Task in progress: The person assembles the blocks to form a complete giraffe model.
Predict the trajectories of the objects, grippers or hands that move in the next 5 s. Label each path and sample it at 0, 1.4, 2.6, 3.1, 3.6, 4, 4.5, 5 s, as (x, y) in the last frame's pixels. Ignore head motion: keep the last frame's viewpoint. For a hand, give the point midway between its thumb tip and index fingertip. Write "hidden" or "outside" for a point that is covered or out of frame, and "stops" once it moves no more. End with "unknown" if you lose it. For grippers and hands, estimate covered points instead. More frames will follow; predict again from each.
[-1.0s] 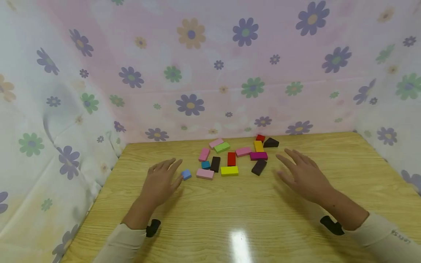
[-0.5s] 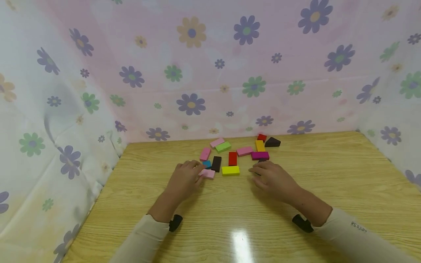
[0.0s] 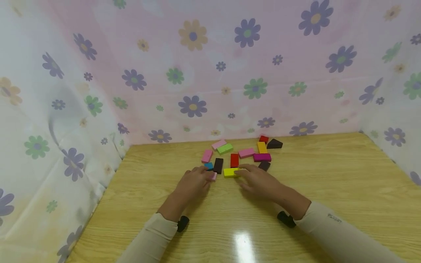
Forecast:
light pink rectangular block: (210, 176) (212, 199) (215, 208) (216, 209) (217, 211) (220, 216) stops
yellow rectangular block: (232, 172) (235, 184) (225, 192) (218, 197) (218, 200) (219, 204) stops
left hand: (216, 180) (218, 203) (218, 214) (218, 215) (219, 216) (221, 221) stops
right hand: (242, 179) (242, 192) (233, 196) (226, 200) (226, 200) (228, 204) (230, 202) (257, 171)

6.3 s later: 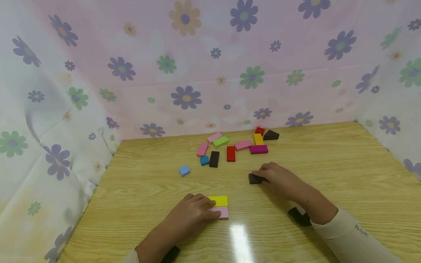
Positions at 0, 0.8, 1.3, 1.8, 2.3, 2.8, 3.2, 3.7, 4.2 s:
dark brown rectangular block: (257, 178) (245, 190) (239, 198) stops
right hand: (262, 179) (249, 192) (244, 200) (242, 203) (242, 203) (241, 202) (250, 179) (261, 161) (260, 154)

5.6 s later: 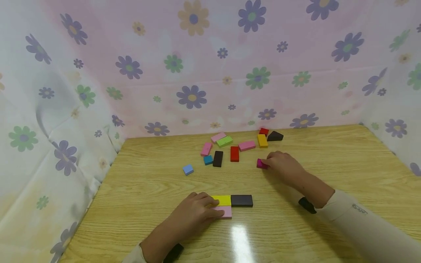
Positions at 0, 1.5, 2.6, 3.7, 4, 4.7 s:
magenta rectangular block: (265, 164) (244, 212) stops
right hand: (271, 165) (250, 217) (249, 217) (247, 215) (253, 198) (261, 163)

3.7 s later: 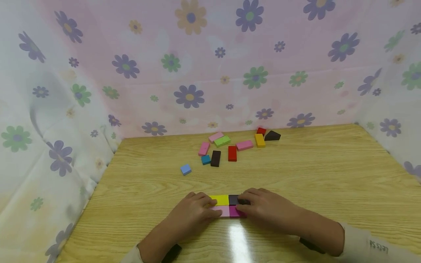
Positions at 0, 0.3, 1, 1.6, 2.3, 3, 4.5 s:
orange rectangular block: (260, 140) (260, 140) (260, 140) (258, 139) (257, 142) (257, 142) (247, 191)
right hand: (245, 214) (251, 198) (259, 162) (264, 146) (261, 142) (262, 145) (249, 197)

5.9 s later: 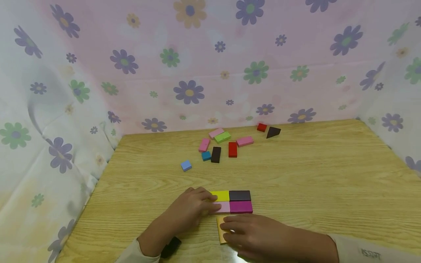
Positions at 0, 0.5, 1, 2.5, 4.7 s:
orange rectangular block: (223, 229) (215, 226) stops
right hand: (233, 248) (225, 243) (225, 244) (243, 143) unknown

